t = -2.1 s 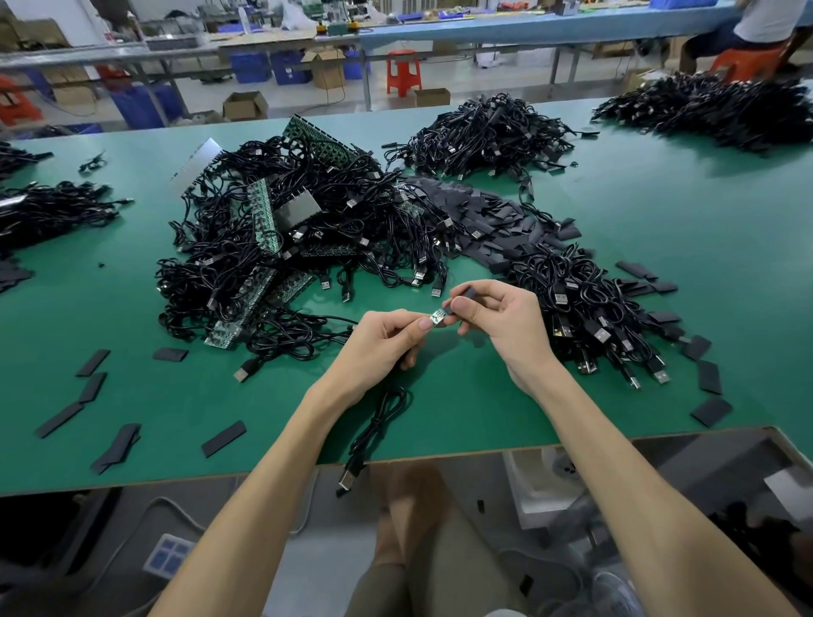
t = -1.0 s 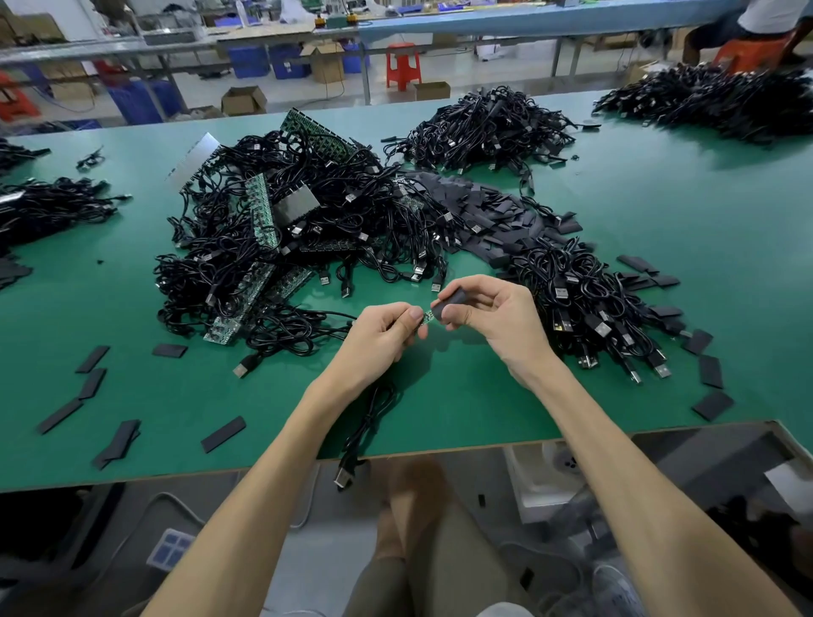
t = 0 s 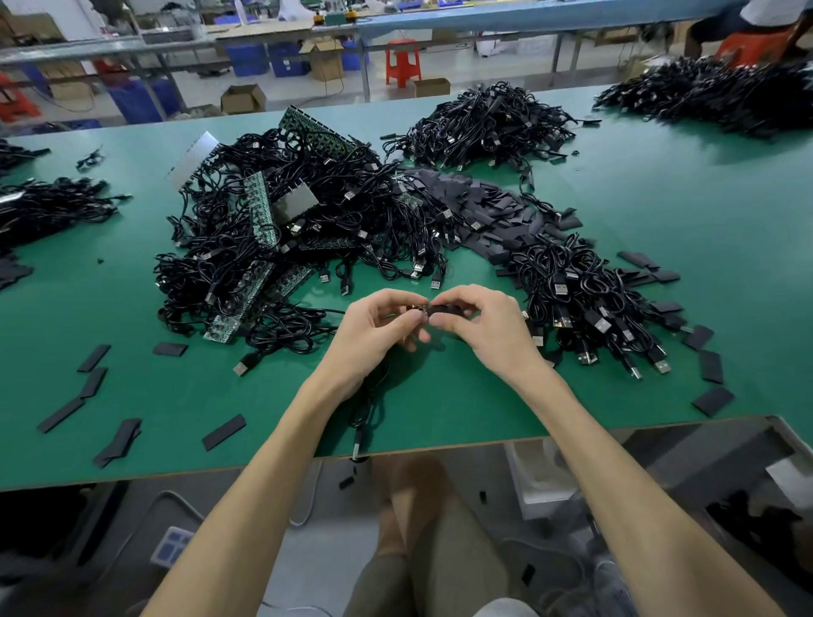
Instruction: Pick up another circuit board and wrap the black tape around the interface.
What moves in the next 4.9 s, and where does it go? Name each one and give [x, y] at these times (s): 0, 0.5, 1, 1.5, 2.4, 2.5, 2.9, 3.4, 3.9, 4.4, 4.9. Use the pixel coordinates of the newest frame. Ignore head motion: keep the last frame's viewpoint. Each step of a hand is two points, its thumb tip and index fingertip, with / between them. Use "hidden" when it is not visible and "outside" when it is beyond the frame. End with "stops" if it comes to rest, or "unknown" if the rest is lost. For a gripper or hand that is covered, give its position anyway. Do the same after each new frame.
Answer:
black USB cable with small circuit board: [366, 394] [362, 393] [364, 390] [368, 389] [370, 382] [372, 382] [370, 384] [369, 387] [367, 386] [385, 371] [409, 341]
flat black tape sleeve: [443, 309] [445, 311] hidden hidden [441, 310] [444, 308] [445, 310] [443, 313] [443, 313] [455, 299] [464, 263]
left hand: [416, 314]/[421, 306] [419, 316]/[419, 317] [418, 311]/[416, 316] [421, 314]/[413, 319] [417, 311]/[415, 312] [419, 313]/[417, 313] [416, 316]/[417, 320] [417, 319]/[416, 325] [417, 318]/[417, 326] [421, 312]/[421, 317] [416, 314]/[414, 328]
right hand: [429, 318]/[432, 308] [432, 319]/[430, 311] [426, 316]/[424, 321] [428, 318]/[426, 312] [428, 317]/[429, 306] [427, 317]/[429, 305] [426, 316]/[429, 305] [423, 319]/[426, 309] [421, 321]/[426, 311] [470, 282]/[454, 285] [495, 263]/[469, 279]

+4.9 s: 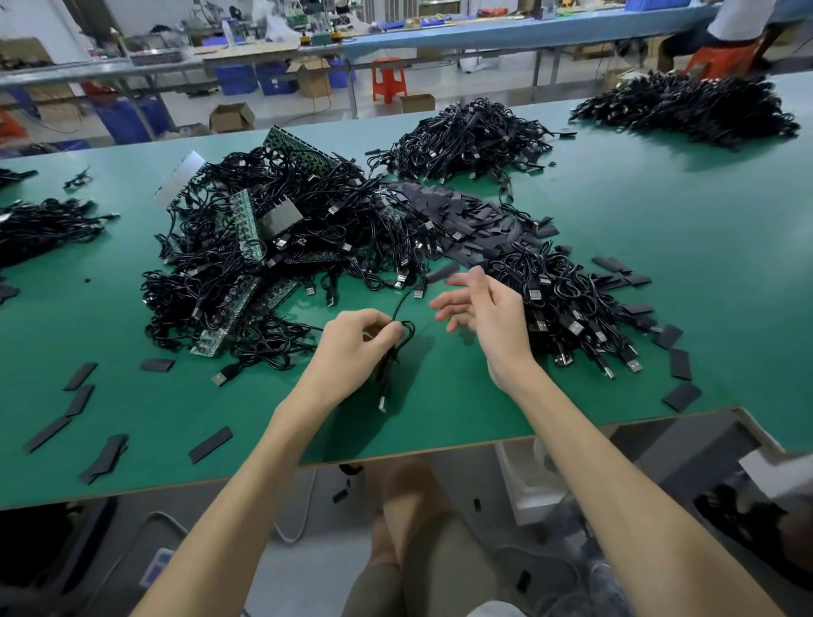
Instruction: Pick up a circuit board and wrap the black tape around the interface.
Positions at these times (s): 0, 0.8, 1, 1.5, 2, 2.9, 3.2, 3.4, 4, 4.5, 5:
bunch of black USB cables joined by a green circuit panel: [271, 342] [271, 342] [271, 342] [299, 351] [349, 342] [365, 353] [367, 355] [370, 355] [355, 352] [267, 347] [267, 347]
black USB cable with small circuit board: hidden hidden hidden hidden hidden hidden hidden hidden [396, 291] [390, 368] [367, 347]
left hand: [397, 323]/[396, 336] [467, 254]/[478, 246] [394, 284]/[412, 272] [347, 344]/[344, 329] [405, 310]/[401, 317] [408, 310]/[411, 310] [408, 312]/[408, 312] [410, 315]/[410, 314] [436, 270]/[437, 271] [420, 314]/[425, 320] [394, 299]/[396, 304]
right hand: [471, 272]/[448, 288] [436, 310]/[426, 313] [434, 309]/[426, 305] [429, 311]/[421, 308] [412, 317]/[412, 317] [413, 316]/[422, 325] [415, 317]/[429, 328] [419, 320]/[432, 329] [415, 325]/[421, 314] [446, 309]/[435, 290] [409, 312]/[428, 277]

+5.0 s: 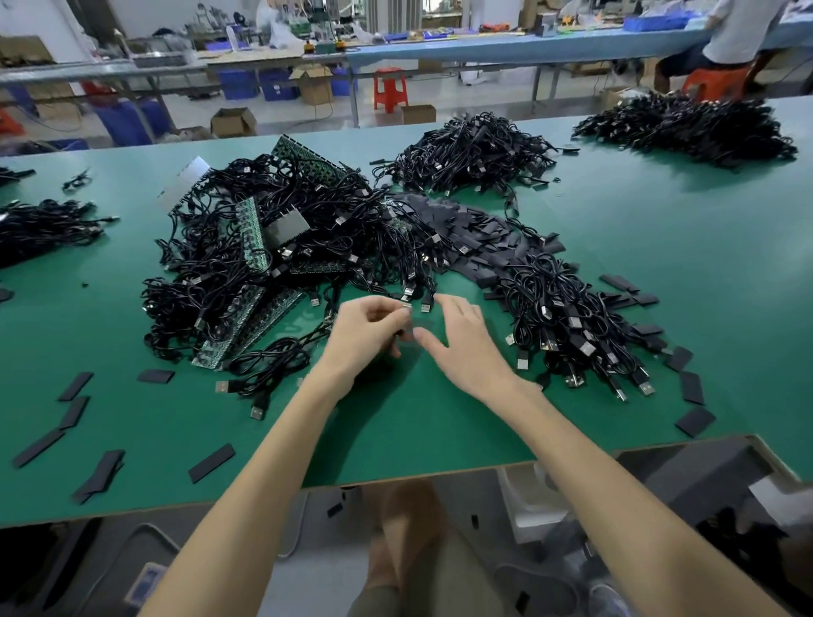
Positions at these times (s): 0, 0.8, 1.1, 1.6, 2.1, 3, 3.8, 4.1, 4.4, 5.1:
flat black tape sleeve: hidden hidden hidden [461, 316] [445, 322] [459, 322] [460, 324] [450, 332] [448, 335] [456, 330]
left hand: [403, 314]/[405, 319] [404, 318]/[410, 325] [407, 319]/[414, 326] [405, 320]/[411, 326] [420, 324]/[426, 331] [419, 334]/[429, 316] [414, 337]/[432, 322] [401, 339]/[432, 327] [414, 344]/[428, 331] [433, 340]/[427, 330]
right hand: [418, 328]/[437, 292] [415, 285]/[457, 263] [420, 316]/[443, 285] [454, 333]/[468, 319] [454, 319]/[457, 319] [450, 325]/[448, 318] [452, 329]/[446, 325] [445, 340]/[438, 332] [443, 342]/[438, 333] [447, 333]/[444, 329]

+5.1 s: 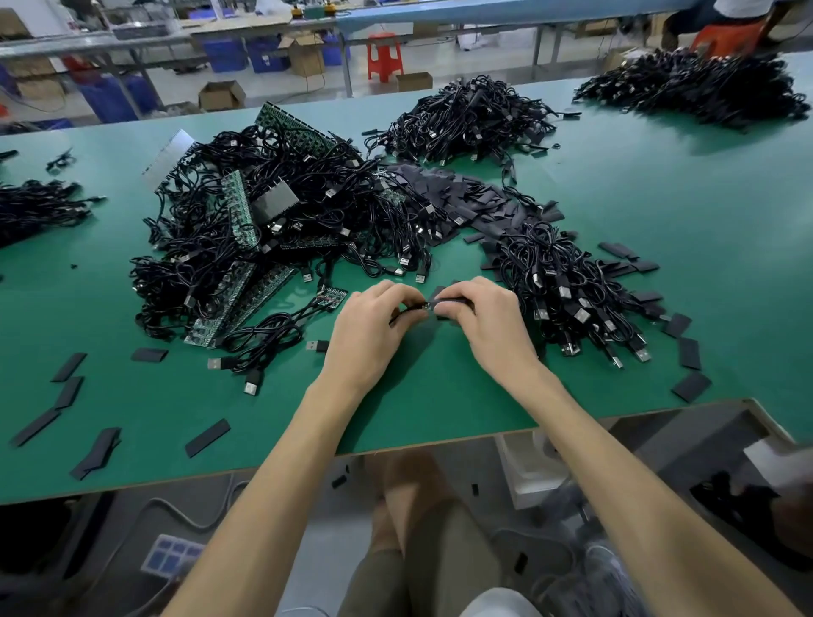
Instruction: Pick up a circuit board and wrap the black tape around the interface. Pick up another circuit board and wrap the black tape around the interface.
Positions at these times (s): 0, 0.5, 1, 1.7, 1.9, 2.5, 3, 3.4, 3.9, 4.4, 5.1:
black USB cable with small circuit board: [366, 331] [367, 327] [369, 324] [370, 322] [371, 324] [371, 323] [370, 322] [386, 305] [399, 284] [525, 235] hidden
flat black tape sleeve: [450, 302] [446, 305] [444, 308] [436, 305] [437, 308] [435, 306] [430, 306] [438, 294] [458, 269] hidden hidden
left hand: [426, 311]/[419, 301] [421, 310]/[416, 308] [422, 311]/[412, 312] [415, 314]/[416, 311] [411, 314]/[415, 315] [405, 313]/[414, 313] [406, 309]/[406, 308] [412, 300]/[410, 294] [410, 287]/[406, 285] [518, 198]/[514, 220] [415, 305]/[428, 291]
right hand: [440, 305]/[437, 300] [431, 310]/[428, 304] [429, 313]/[425, 308] [431, 311]/[437, 300] [430, 314]/[436, 302] [429, 315]/[438, 303] [447, 294]/[435, 297] [459, 285]/[450, 283] [490, 265]/[475, 256] [430, 315]/[440, 327] [438, 307]/[444, 289]

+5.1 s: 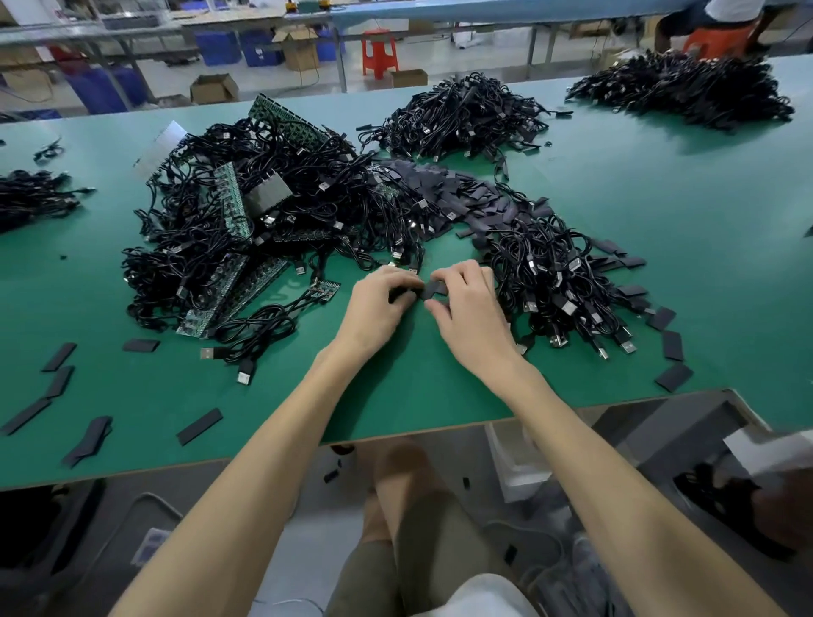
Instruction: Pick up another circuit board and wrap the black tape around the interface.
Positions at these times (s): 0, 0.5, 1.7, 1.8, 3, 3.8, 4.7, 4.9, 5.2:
bunch of black USB cables joined by a green circuit panel: [259, 328] [259, 328] [327, 325] [327, 325] [343, 317] stops
flat black tape sleeve: [441, 288] [438, 301] hidden hidden hidden hidden hidden [430, 307] [430, 307]
left hand: [409, 298]/[422, 285] [423, 301]/[428, 295] [415, 288]/[415, 296] [415, 286]/[414, 292] [418, 287]/[418, 281] [415, 289]/[411, 291] [424, 283]/[414, 290] [385, 260]/[380, 268] [389, 260]/[385, 259]
right hand: [431, 301]/[438, 283] [429, 305]/[441, 290] [428, 305]/[428, 300] [429, 300]/[433, 301] [432, 283]/[433, 288] [430, 290]/[432, 298] [437, 300]/[433, 297] [434, 302]/[430, 296] [408, 316]/[400, 306]

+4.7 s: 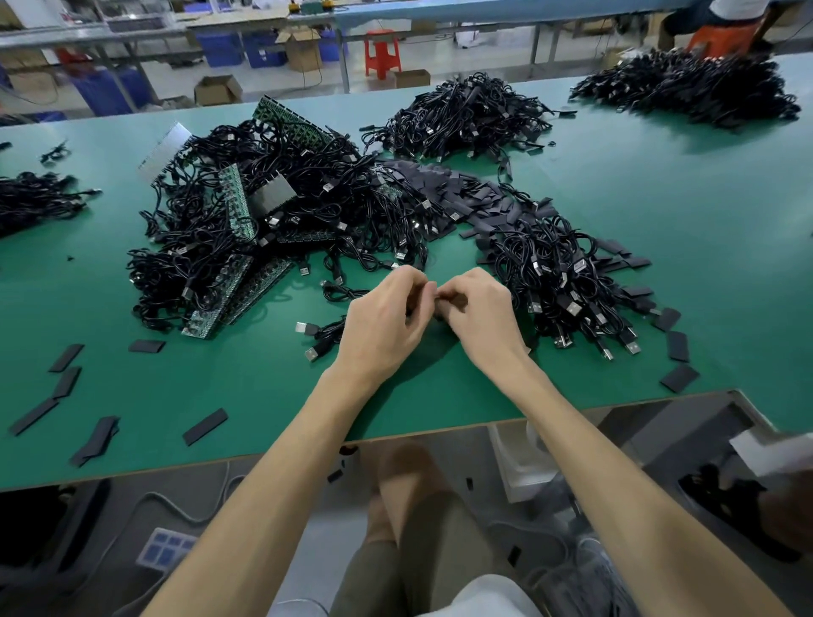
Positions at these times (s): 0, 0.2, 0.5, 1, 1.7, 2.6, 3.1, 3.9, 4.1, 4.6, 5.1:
bunch of black USB cables joined by a green circuit panel: [344, 318] [350, 318] [348, 314] [348, 314] [379, 308] [294, 322] stops
black USB cable with small circuit board: hidden [381, 300] [388, 311] [400, 305] [414, 302] [393, 333] [393, 315] stops
flat black tape sleeve: hidden [434, 308] [434, 308] [434, 308] [434, 308] [434, 308] [434, 308] [461, 290] [466, 286] [461, 288] [465, 282]
left hand: [429, 284]/[419, 290] [389, 261]/[384, 269] [394, 261]/[389, 260] [387, 267]/[389, 276] [427, 295]/[416, 293] [366, 279]/[376, 263] [420, 283]/[420, 287] [415, 284]/[413, 299] [409, 286]/[403, 309] [409, 276]/[400, 304] [402, 277]/[400, 306]
right hand: [441, 300]/[438, 297] [438, 303]/[434, 297] [412, 317]/[404, 307] [427, 294]/[417, 296] [474, 263]/[458, 266] [444, 283]/[450, 282] [441, 289]/[452, 270] [448, 294]/[446, 291] [458, 283]/[456, 283] [453, 289]/[448, 275] [459, 283]/[452, 274]

